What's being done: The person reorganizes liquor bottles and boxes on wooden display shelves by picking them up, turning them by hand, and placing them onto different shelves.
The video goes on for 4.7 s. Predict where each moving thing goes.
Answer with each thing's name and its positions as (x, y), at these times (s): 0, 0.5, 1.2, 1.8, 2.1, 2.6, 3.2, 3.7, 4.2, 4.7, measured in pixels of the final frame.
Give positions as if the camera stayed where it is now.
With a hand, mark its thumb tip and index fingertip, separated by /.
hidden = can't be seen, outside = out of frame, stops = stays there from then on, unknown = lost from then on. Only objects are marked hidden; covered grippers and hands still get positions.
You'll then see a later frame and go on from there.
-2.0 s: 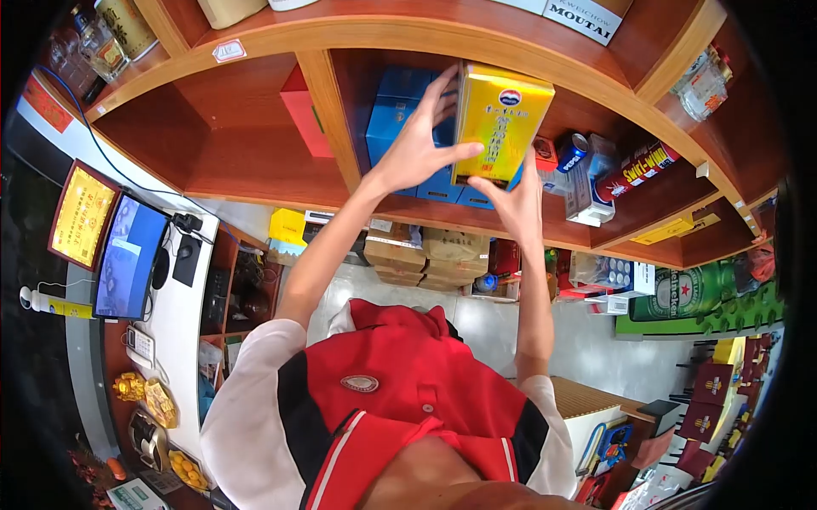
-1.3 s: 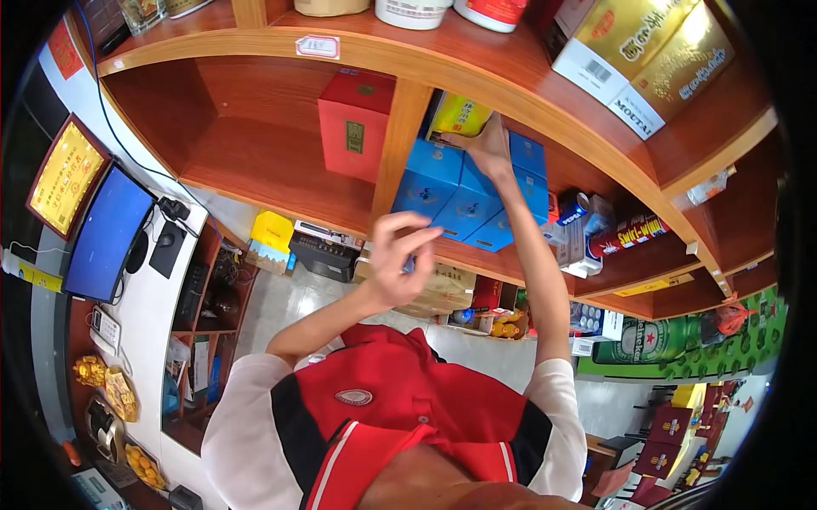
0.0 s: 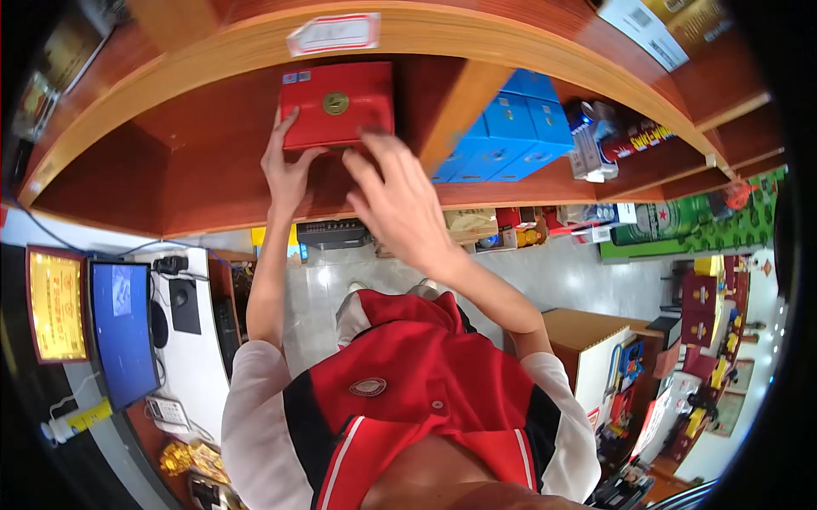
red gift box: (337, 106) (268, 133) (234, 193) (321, 285) (390, 295) (544, 261) (594, 179) (586, 164) (590, 150) (584, 159)
left hand: (321, 147)/(296, 112) (254, 166)/(228, 137) (191, 213)/(171, 180) (253, 301)/(239, 252) (351, 311)/(325, 267) (558, 265)/(549, 226) (564, 220)/(556, 171) (555, 204)/(543, 166) (568, 192)/(558, 152) (534, 246)/(523, 221)
right hand: (361, 194)/(354, 156) (312, 171)/(334, 94) (299, 214)/(298, 129) (394, 261)/(367, 253) (442, 273)/(410, 269) (545, 275)/(518, 264) (593, 206)/(601, 182) (584, 198)/(591, 179) (585, 184)/(593, 183) (593, 202)/(585, 209)

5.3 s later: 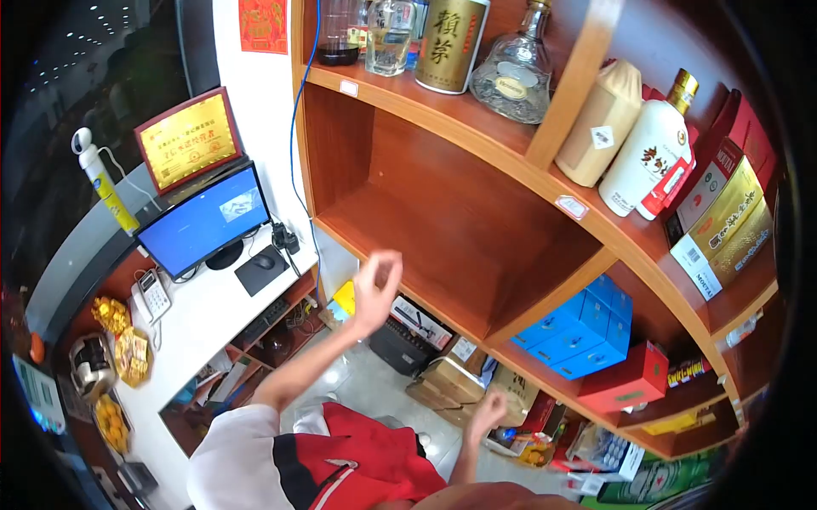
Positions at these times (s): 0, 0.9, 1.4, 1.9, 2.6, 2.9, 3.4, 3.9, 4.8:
white bottle with red cap and gold label: (449, 45) (452, 38) (382, 70) (307, 184) (375, 233) (407, 244) (444, 237) (395, 196) (374, 165)
left hand: (401, 264)/(399, 259) (489, 30)/outside (365, 10)/outside (269, 156)/(299, 144) (328, 188)/(383, 190) (369, 199)/(423, 206) (461, 241)/(442, 203) (410, 195)/(384, 168) (368, 180)/(355, 157)
right hand: (492, 391)/(488, 402) (439, 336)/(437, 355) (378, 217)/(436, 185) (289, 243)/(334, 205) (365, 277)/(389, 247) (396, 282)/(413, 261) (428, 270)/(460, 261) (386, 226)/(408, 211) (376, 183)/(382, 175)

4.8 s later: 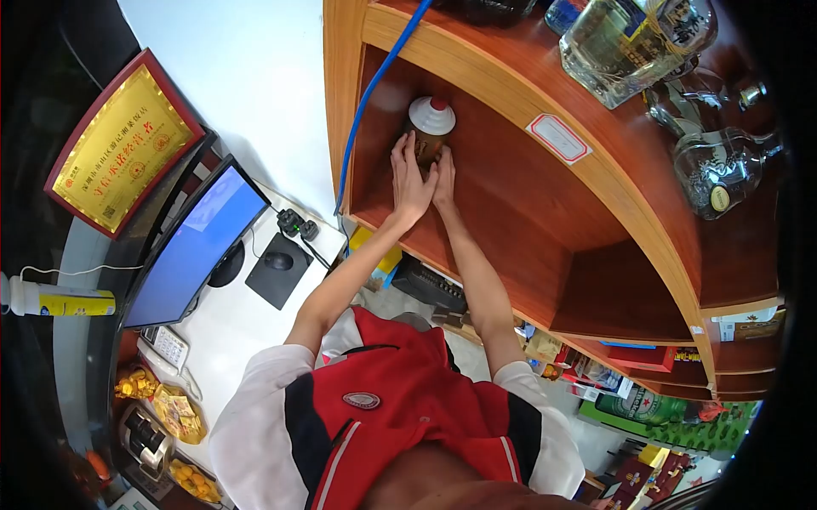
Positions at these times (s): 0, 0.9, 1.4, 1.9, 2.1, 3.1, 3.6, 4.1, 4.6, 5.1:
blue-capped bottle of pale yellow liquor: (628, 45) (654, 40) (682, 250) (481, 302) (462, 262) (409, 176) (408, 156) (401, 162) stops
blue-capped clear bottle with blue and white label: (564, 13) (564, 13) (564, 13) (564, 13) (564, 13) (564, 13) (564, 13) (564, 13) (591, 6) outside
right hand: (431, 156)/(436, 141) (469, 282)/(474, 272) (546, 343)/(573, 331) (483, 355)/(536, 363) (463, 312)/(506, 286) (412, 198)/(413, 188) (410, 185)/(418, 168) (412, 222)/(442, 201) (476, 316)/(486, 306) (671, 54)/(679, 48)

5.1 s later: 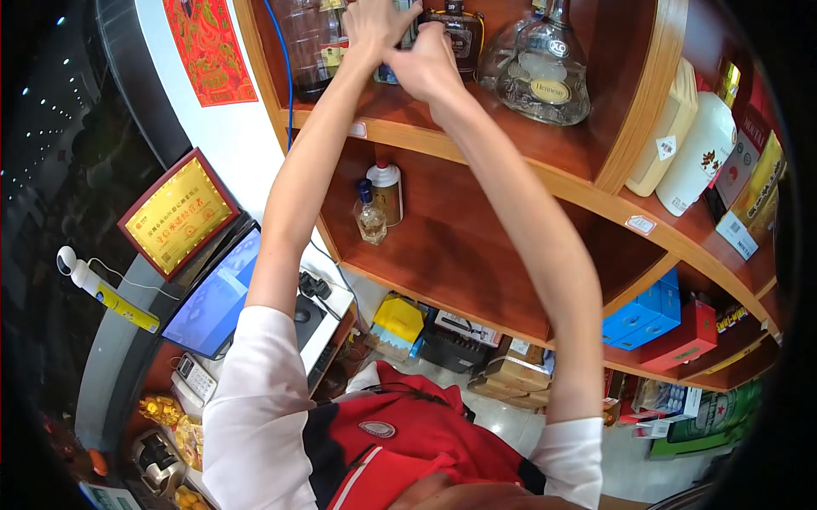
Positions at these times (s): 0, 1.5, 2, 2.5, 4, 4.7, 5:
blue-capped clear bottle with blue and white label: (397, 45) (411, 246) (423, 224) (416, 195) stops
dark brown bottle with yellow ribbon: (457, 38) hidden hidden hidden (456, 43) (431, 40) (385, 169)
left hand: (415, 7)/outside (421, 249)/(393, 217) (428, 227)/(402, 201) (418, 218)/(399, 192) (472, 47)/outside (428, 6)/outside (401, 236)/(270, 64)
right hand: (377, 49)/(426, 32) (419, 270)/(432, 247) (422, 249)/(430, 233) (426, 211)/(425, 205) (425, 248)/(431, 238) (411, 71)/(476, 19) (396, 243)/(461, 168)

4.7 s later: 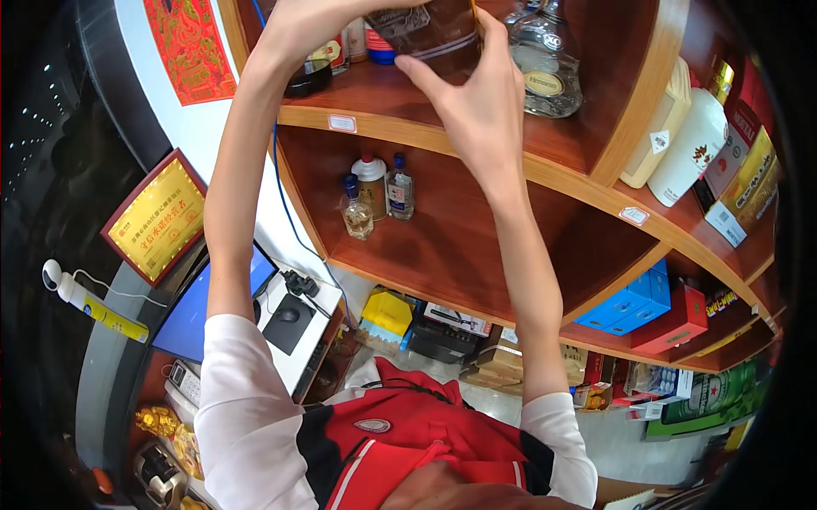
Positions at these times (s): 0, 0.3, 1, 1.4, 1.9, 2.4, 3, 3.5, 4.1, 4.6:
dark brown bottle with yellow ribbon: (430, 32) (385, 167) (443, 241) (435, 219) (436, 211) stops
Hennessy glass decanter: (544, 68) (544, 68) (544, 68) (544, 68) (544, 68) (544, 68) (536, 71) (540, 64) (508, 95) (430, 285)
left hand: outside (412, 239)/(264, 54) (449, 257)/(442, 213) (440, 232)/(435, 194) (439, 224)/(436, 190) (437, 235)/(449, 215) (566, 7)/outside outside outside (430, 286)/(408, 250)
right hand: (409, 63)/(477, 11) (396, 242)/(466, 164) (437, 265)/(458, 244) (432, 240)/(449, 223) (431, 233)/(449, 214) (439, 247)/(453, 238) (567, 132)/(532, 107) (577, 103)/(540, 110) (485, 151)/(570, 102) (437, 313)/(482, 269)

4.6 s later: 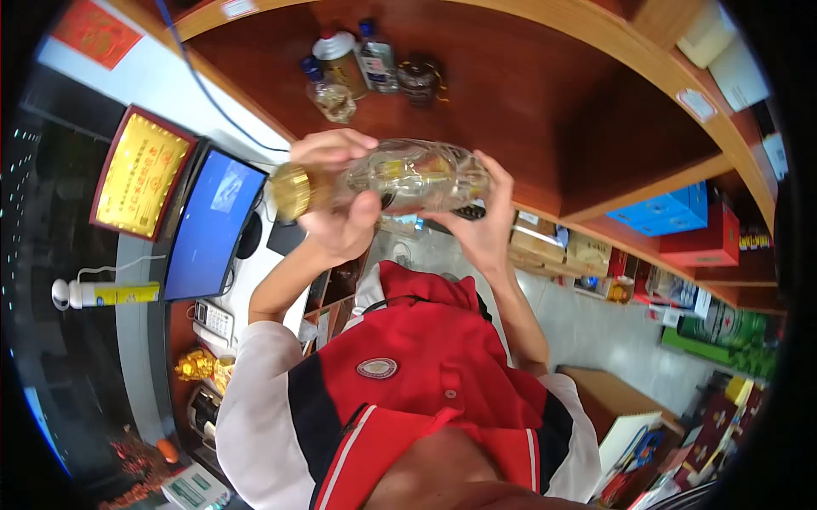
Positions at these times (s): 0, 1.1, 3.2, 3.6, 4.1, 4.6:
Hennessy glass decanter: (406, 178) (535, 123) (547, 113) stops
wide clear glass decanter: hidden hidden hidden outside outside (412, 201)
left hand: (378, 199)/(339, 150) (561, 106)/(546, 94) unknown
right hand: (422, 214)/(478, 152) (533, 146)/(561, 135) unknown

